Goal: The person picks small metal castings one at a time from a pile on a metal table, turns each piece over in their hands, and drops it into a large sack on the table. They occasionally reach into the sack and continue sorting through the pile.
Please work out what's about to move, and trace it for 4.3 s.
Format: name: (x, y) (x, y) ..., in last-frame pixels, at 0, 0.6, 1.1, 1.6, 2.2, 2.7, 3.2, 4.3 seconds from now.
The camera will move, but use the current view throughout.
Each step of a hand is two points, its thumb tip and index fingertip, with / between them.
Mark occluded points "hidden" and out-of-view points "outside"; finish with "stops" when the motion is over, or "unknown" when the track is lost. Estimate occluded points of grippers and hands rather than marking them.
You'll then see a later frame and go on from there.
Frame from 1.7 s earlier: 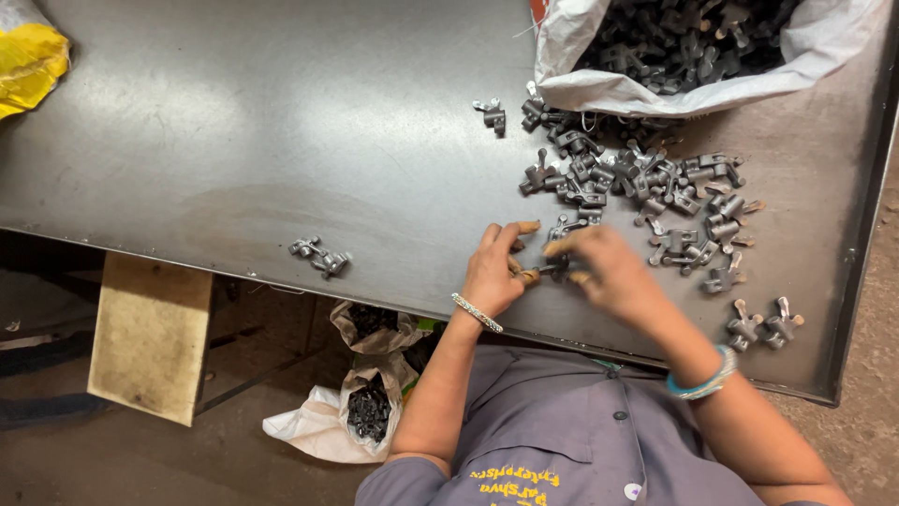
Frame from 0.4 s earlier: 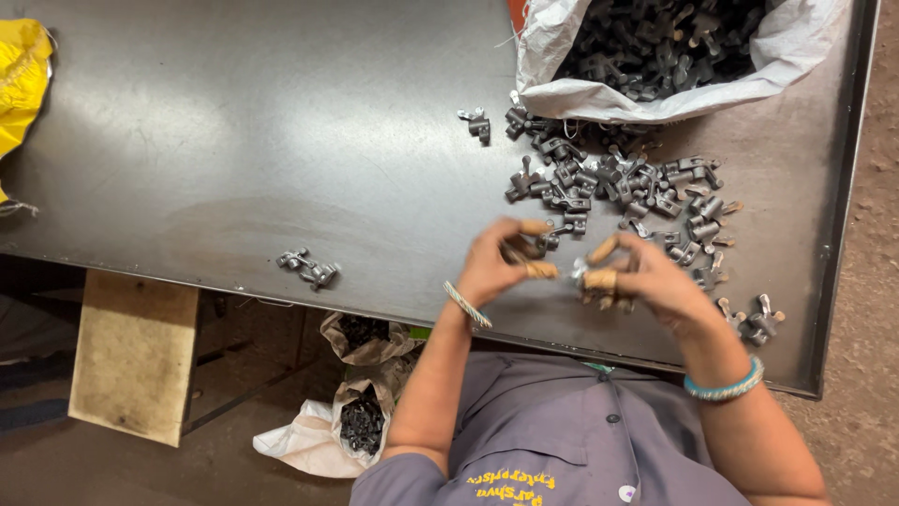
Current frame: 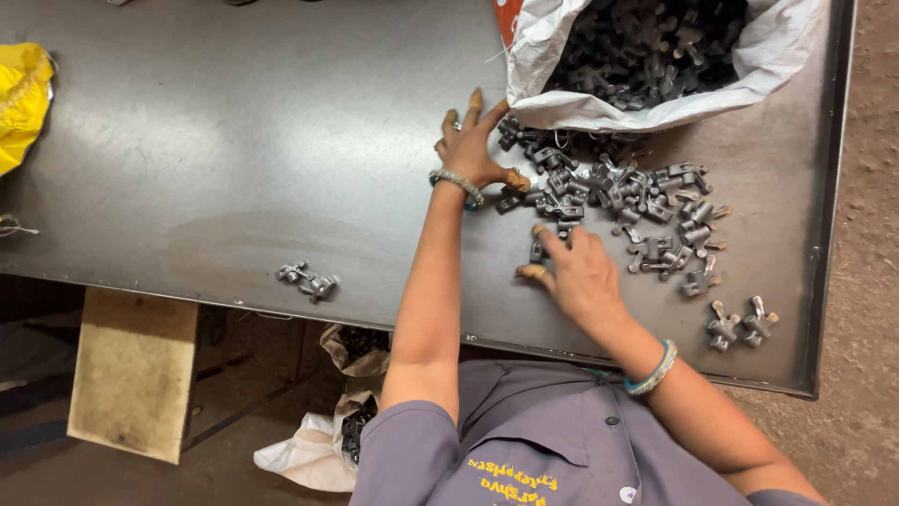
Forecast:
small grey metal casting: (541, 246) (590, 284) (607, 282) (597, 293) (638, 223) hidden hidden hidden
small grey metal casting: (476, 148) (493, 185) (510, 223) stops
small grey metal casting: hidden hidden hidden hidden hidden (603, 267) (614, 288) hidden
left hand: (515, 185)/(508, 100) (525, 224)/(533, 160) (534, 280)/(517, 207) (559, 286)/(550, 267) (563, 288)/(552, 273) (560, 289)/(550, 247) (553, 278)/(544, 241) (589, 285)/(592, 245)
right hand: (527, 275)/(540, 235) (600, 301)/(618, 274) (643, 281)/(625, 275) (629, 301)/(619, 284) (647, 249)/(655, 220) (619, 283)/(622, 253) (637, 305)/(638, 268) (669, 287)/(678, 265)

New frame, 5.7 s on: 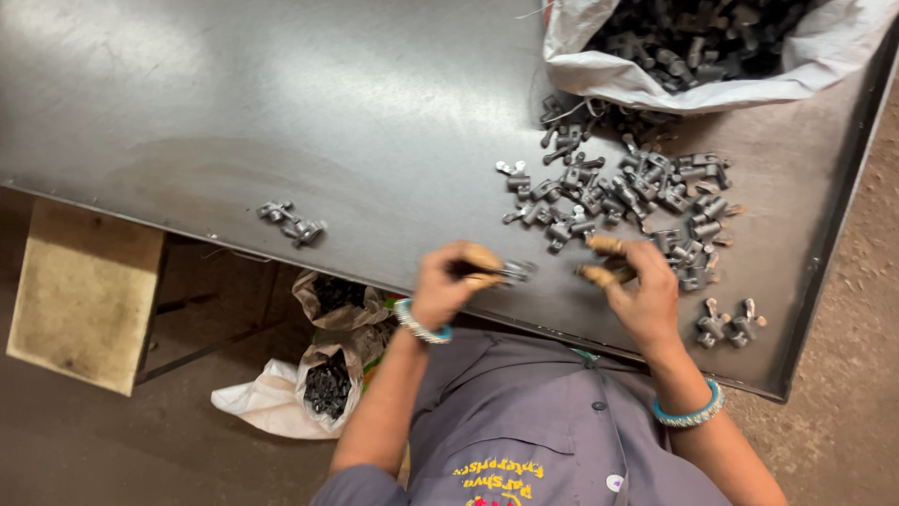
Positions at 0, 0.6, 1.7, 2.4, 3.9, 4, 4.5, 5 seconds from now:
small grey metal casting: (515, 177) (515, 177) (515, 177) (515, 177) (531, 218) (530, 219) (562, 262) (575, 261)
small grey metal casting: (511, 271) (302, 314) hidden hidden hidden hidden hidden hidden
small grey metal casting: hidden (631, 244) (575, 279) hidden hidden hidden hidden hidden
small grey metal casting: hidden hidden (565, 246) (585, 253) hidden hidden hidden hidden
small grey metal casting: hidden hidden hidden hidden (556, 258) (577, 257) (604, 268) (597, 272)
left hand: (495, 280)/(493, 267) (304, 313)/(290, 305) (556, 293)/(551, 269) (525, 247)/(517, 179) (516, 247)/(536, 213) (523, 249)/(536, 215) (546, 273)/(552, 256) (555, 277)/(563, 261)
right hand: (591, 272)/(602, 245) (642, 253)/(644, 239) (590, 276)/(592, 264) (607, 265)/(621, 245) (558, 269)/(567, 242) (589, 264)/(589, 243) (618, 276)/(616, 257) (604, 303)/(600, 263)

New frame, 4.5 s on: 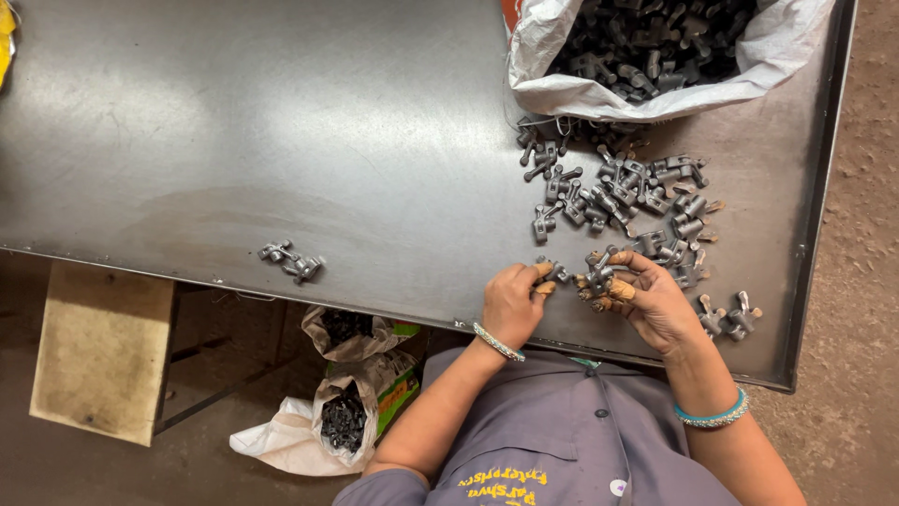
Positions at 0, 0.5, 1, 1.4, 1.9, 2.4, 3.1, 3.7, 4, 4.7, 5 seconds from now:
small grey metal casting: (556, 273) (570, 271) (569, 269) (570, 269) (593, 285) hidden hidden hidden hidden hidden hidden
small grey metal casting: (601, 274) (594, 279) (691, 95) hidden hidden hidden hidden hidden hidden hidden hidden
small grey metal casting: hidden hidden hidden hidden hidden (577, 238) (607, 279) (618, 238) hidden hidden hidden
small grey metal casting: hidden hidden hidden hidden hidden (561, 237) (561, 237) (561, 237) (567, 237) (611, 272) (599, 310)
left hand: (544, 285)/(548, 268) (553, 288)/(559, 271) (533, 268)/(529, 245) (552, 207)/(546, 136) (546, 214)/(545, 157) (525, 275)/(520, 192) (547, 292)/(517, 219) (548, 291)/(519, 217) (545, 290)/(521, 217) (575, 286)/(555, 214) (543, 273)/(525, 216)
right hand: (616, 281)/(612, 262) (604, 309)/(597, 270) (661, 224)/(686, 178) (580, 284)/(585, 265) (616, 286)/(607, 270) (581, 262)/(581, 230) (625, 286)/(630, 267) (635, 240)/(638, 226) (571, 257)/(576, 228) (640, 279)/(630, 261) (611, 299)/(608, 282)

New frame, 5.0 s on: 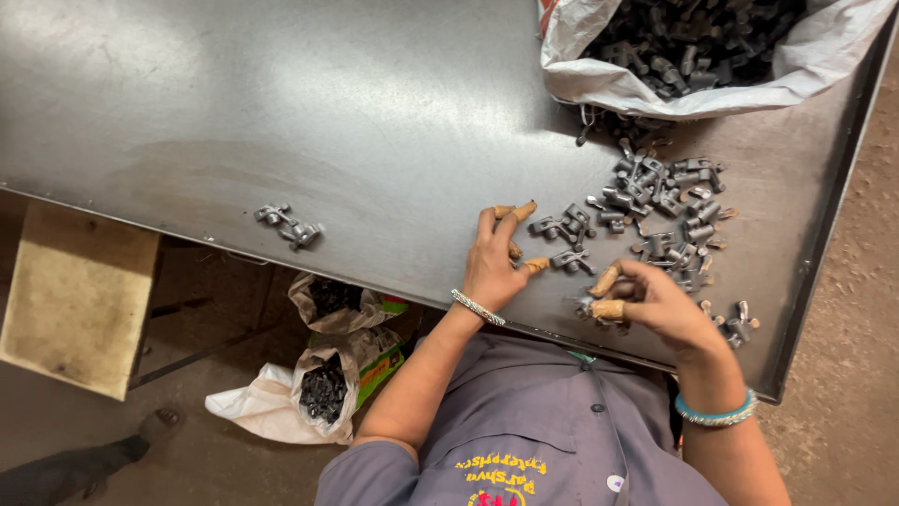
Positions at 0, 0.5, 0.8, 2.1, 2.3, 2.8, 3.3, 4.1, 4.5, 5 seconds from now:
small grey metal casting: (572, 260) (571, 264) (589, 272) hidden hidden hidden hidden hidden hidden hidden
small grey metal casting: hidden hidden hidden (547, 237) (584, 244) (585, 267) (582, 270) (591, 258) (591, 262) (635, 234)
left hand: (543, 263)/(532, 204) (525, 251)/(521, 216) (558, 275)/(566, 238) (521, 230)/(517, 209) (531, 230)/(528, 212) (566, 258)/(570, 256) (562, 258)/(567, 260) (535, 230)/(560, 238) (532, 227)/(562, 252) (532, 231)/(558, 252)
right hand: (607, 297)/(606, 279) (590, 282)/(571, 256) (611, 279)/(626, 251) (568, 247)/(546, 218) (575, 256)/(580, 226) (603, 273)/(609, 254) (604, 270)/(608, 254) (596, 274)/(609, 242) (610, 271)/(615, 263) (636, 226)/(656, 217)

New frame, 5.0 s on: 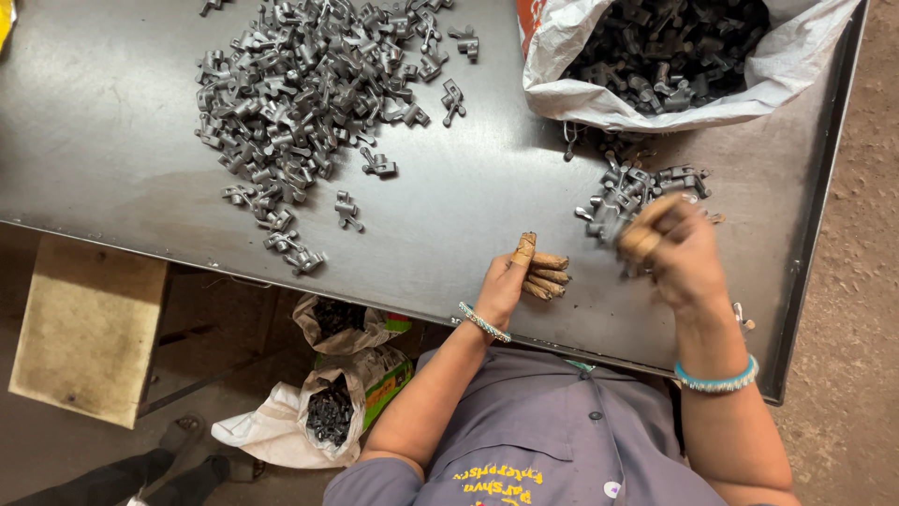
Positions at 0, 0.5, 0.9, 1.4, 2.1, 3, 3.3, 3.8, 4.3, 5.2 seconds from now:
small grey metal casting: hidden (595, 233) (594, 263) (579, 267) hidden hidden hidden hidden hidden hidden
small grey metal casting: hidden hidden hidden hidden hidden hidden (610, 219) (608, 270) (565, 325) hidden
left hand: (528, 244)/(555, 263) (558, 272)/(553, 237) (576, 262)/(576, 255) (558, 256)/(565, 259) (528, 245)/(538, 244) (576, 190)/(615, 145) (579, 192)/(613, 157) (546, 258)/(576, 227) (530, 265)/(535, 230) (529, 265)/(540, 232)
right hand: (628, 235)/(647, 225) (615, 236)/(623, 221) (622, 266)/(614, 249) (600, 277)/(600, 269) (592, 256)/(604, 233) (603, 208)/(632, 172) (594, 237)/(616, 209) (622, 284)/(633, 264) (573, 319)/(573, 302) (574, 317)/(586, 287)

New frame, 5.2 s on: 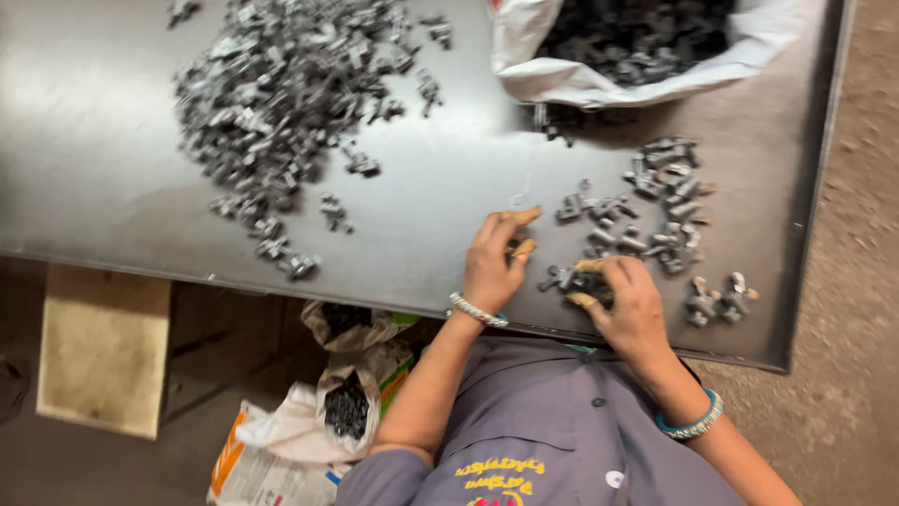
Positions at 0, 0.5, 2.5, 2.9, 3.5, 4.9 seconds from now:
small grey metal casting: (570, 280) (585, 265) (315, 388) hidden hidden hidden
left hand: (525, 250)/(533, 216) (554, 271)/(560, 243) (293, 387)/(292, 383) (291, 420)/(278, 430) (536, 274)/(525, 232) (546, 257)/(543, 221)
right hand: (574, 298)/(584, 267) (598, 269)/(599, 254) unknown

